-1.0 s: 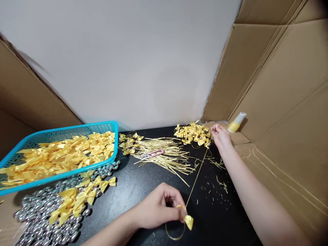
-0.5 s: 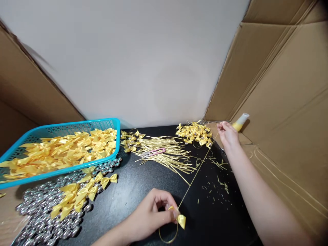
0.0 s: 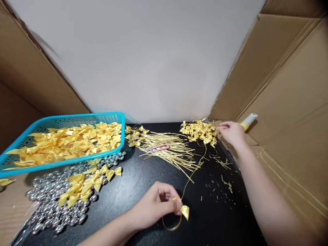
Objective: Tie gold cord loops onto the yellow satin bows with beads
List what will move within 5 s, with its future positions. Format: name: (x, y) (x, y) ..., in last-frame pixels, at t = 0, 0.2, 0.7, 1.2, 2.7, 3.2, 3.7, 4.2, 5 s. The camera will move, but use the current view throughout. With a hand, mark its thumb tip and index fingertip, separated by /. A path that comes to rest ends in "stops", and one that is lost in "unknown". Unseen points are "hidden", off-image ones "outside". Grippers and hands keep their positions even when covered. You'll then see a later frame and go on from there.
yellow satin bow with loop: (184, 211) (184, 210) (181, 210) (181, 208) (180, 193) (181, 199) (179, 204) (180, 206) (178, 196)
thin gold cord: (195, 170) (193, 172) (194, 171) (188, 187) (191, 184) (189, 189) (186, 195) (187, 202) (185, 178)
left hand: (186, 207)/(181, 212) (185, 206)/(180, 210) (181, 205)/(177, 209) (177, 206)/(179, 210) (179, 191)/(181, 188) (181, 199)/(182, 203) (176, 203)/(180, 207) (176, 207)/(180, 210) (180, 199)/(182, 199)
right hand: (216, 128)/(219, 126) (195, 141)/(193, 136) (172, 195)/(195, 194) (180, 179)/(201, 187) (189, 179)/(211, 177) (188, 183)/(209, 180) (184, 191)/(205, 199) (181, 204)/(208, 210) (185, 163)/(191, 172)

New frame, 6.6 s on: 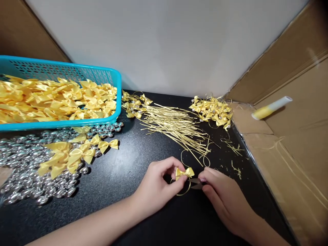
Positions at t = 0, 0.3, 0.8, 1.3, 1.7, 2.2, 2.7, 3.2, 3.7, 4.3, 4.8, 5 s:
pink thread snips: (198, 183) (196, 179) (195, 178) (194, 178) (203, 176) (196, 177) (195, 178) (194, 178) (195, 178) (204, 176) (207, 187) (213, 193)
right hand: (199, 182)/(201, 191) (199, 178)/(203, 189) (200, 177)/(202, 186) (197, 177)/(200, 187) (208, 176)/(207, 181) (199, 180)/(201, 179) (198, 179)/(199, 182) (198, 176)/(199, 184) (198, 174)/(201, 187) (208, 174)/(207, 184) (198, 179)/(194, 175) (198, 179)/(200, 181)

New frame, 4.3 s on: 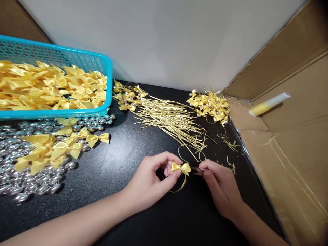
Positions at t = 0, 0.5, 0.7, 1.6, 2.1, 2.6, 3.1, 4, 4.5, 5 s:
yellow satin bow with loop: (181, 168) (183, 173) stops
pink thread snips: (199, 172) (202, 183) (207, 189) (202, 182) (199, 183) (201, 185) (198, 188) (201, 194) (202, 185) (203, 183)
left hand: (181, 171)/(183, 168) (181, 176)/(184, 174) (180, 171)/(184, 172) (182, 171)/(186, 172) (181, 174)/(185, 173) (181, 173)/(182, 172) (180, 175)/(183, 176) (179, 174)/(182, 178) (180, 176)/(182, 179) (179, 177)/(180, 183)
right hand: (203, 169)/(202, 180) (193, 175)/(189, 170) (193, 175)/(195, 177) (192, 175)/(189, 175) (191, 175)/(188, 178) (192, 174)/(191, 174) (190, 175)/(187, 178) (188, 175)/(188, 175) (190, 176)/(190, 180) (192, 172)/(192, 177)

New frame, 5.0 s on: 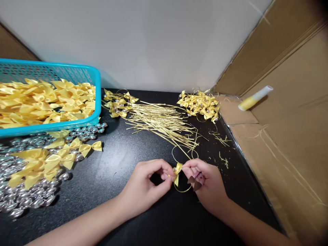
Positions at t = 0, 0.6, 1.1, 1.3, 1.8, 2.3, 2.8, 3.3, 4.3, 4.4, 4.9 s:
yellow satin bow with loop: (177, 172) (177, 173) (178, 172) (178, 172) (176, 175) (176, 174) (176, 171) (176, 171) (176, 184) (176, 184) (177, 180)
pink thread snips: (196, 180) (201, 174) (204, 172) (203, 174) (201, 166) (198, 169) (190, 179) (189, 177) (199, 195) (197, 196) (192, 192)
left hand: (172, 177)/(173, 183) (174, 176)/(173, 178) (174, 175)/(173, 180) (175, 174)/(172, 178) (175, 174)/(172, 174) (174, 173)/(172, 174) (170, 178)/(171, 184) (171, 179)/(171, 185) (174, 177)/(176, 184) (176, 179)/(175, 185) (175, 184)/(176, 186)
right hand: (185, 171)/(184, 176) (185, 168)/(182, 176) (190, 165)/(189, 173) (187, 168)/(187, 175) (207, 165)/(193, 170) (201, 165)/(195, 176) (192, 180)/(193, 184) (192, 177)/(191, 179) (184, 179)/(181, 182) (184, 178)/(181, 183) (189, 187)/(185, 189)

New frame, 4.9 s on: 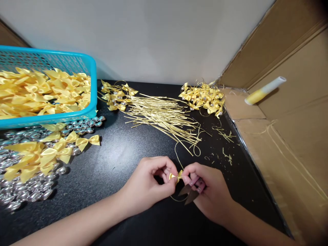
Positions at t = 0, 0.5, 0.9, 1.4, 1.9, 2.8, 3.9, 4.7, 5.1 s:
yellow satin bow with loop: (177, 176) (174, 173) (176, 173) (175, 173) (177, 173) (175, 180) (172, 193) (163, 197) (163, 200)
thin gold cord: (176, 150) (176, 153) (177, 155) (177, 155) (178, 155) (181, 159) (184, 165) (181, 164) (187, 168)
pink thread snips: (194, 189) (193, 186) (195, 188) (194, 186) (201, 189) (199, 192) (193, 184) (214, 134) (226, 142)
left hand: (176, 180)/(177, 183) (172, 178)/(175, 182) (172, 177)/(174, 181) (174, 177)/(175, 180) (175, 177)/(176, 178) (174, 183)/(183, 186) (178, 189)/(171, 195) (170, 188)/(161, 192) (175, 192)/(164, 192)
right hand: (190, 184)/(186, 186) (196, 184)/(189, 186) (199, 185)/(190, 185) (199, 181)/(191, 181) (198, 179)/(192, 182) (201, 180)/(193, 184) (196, 174)/(189, 177) (218, 132)/(212, 133) (199, 148)/(197, 136)

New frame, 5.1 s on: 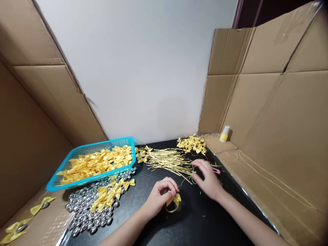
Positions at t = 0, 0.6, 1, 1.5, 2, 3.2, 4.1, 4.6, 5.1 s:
yellow satin bow with loop: (175, 200) (174, 193) (166, 159) (168, 164) (171, 170) (165, 167) (163, 168) (162, 167) (165, 170)
thin gold cord: (183, 180) (171, 164) (175, 148) (179, 157) (175, 154) (166, 152) (164, 155) (166, 156) (167, 157)
left hand: (179, 190)/(175, 198) (178, 184)/(174, 194) (169, 148)/(175, 147) (173, 166)/(183, 160) (176, 160)/(177, 170) (168, 156)/(173, 164) (165, 156)/(172, 166) (165, 157)/(172, 167) (169, 160)/(174, 170)
right hand: (193, 173)/(190, 166) (171, 159)/(175, 162) (177, 152)/(182, 157) (182, 155)/(185, 160) (175, 147)/(174, 148) (167, 156)/(165, 154) (169, 161)/(165, 157) (173, 164)/(168, 153) (169, 154)/(168, 157)

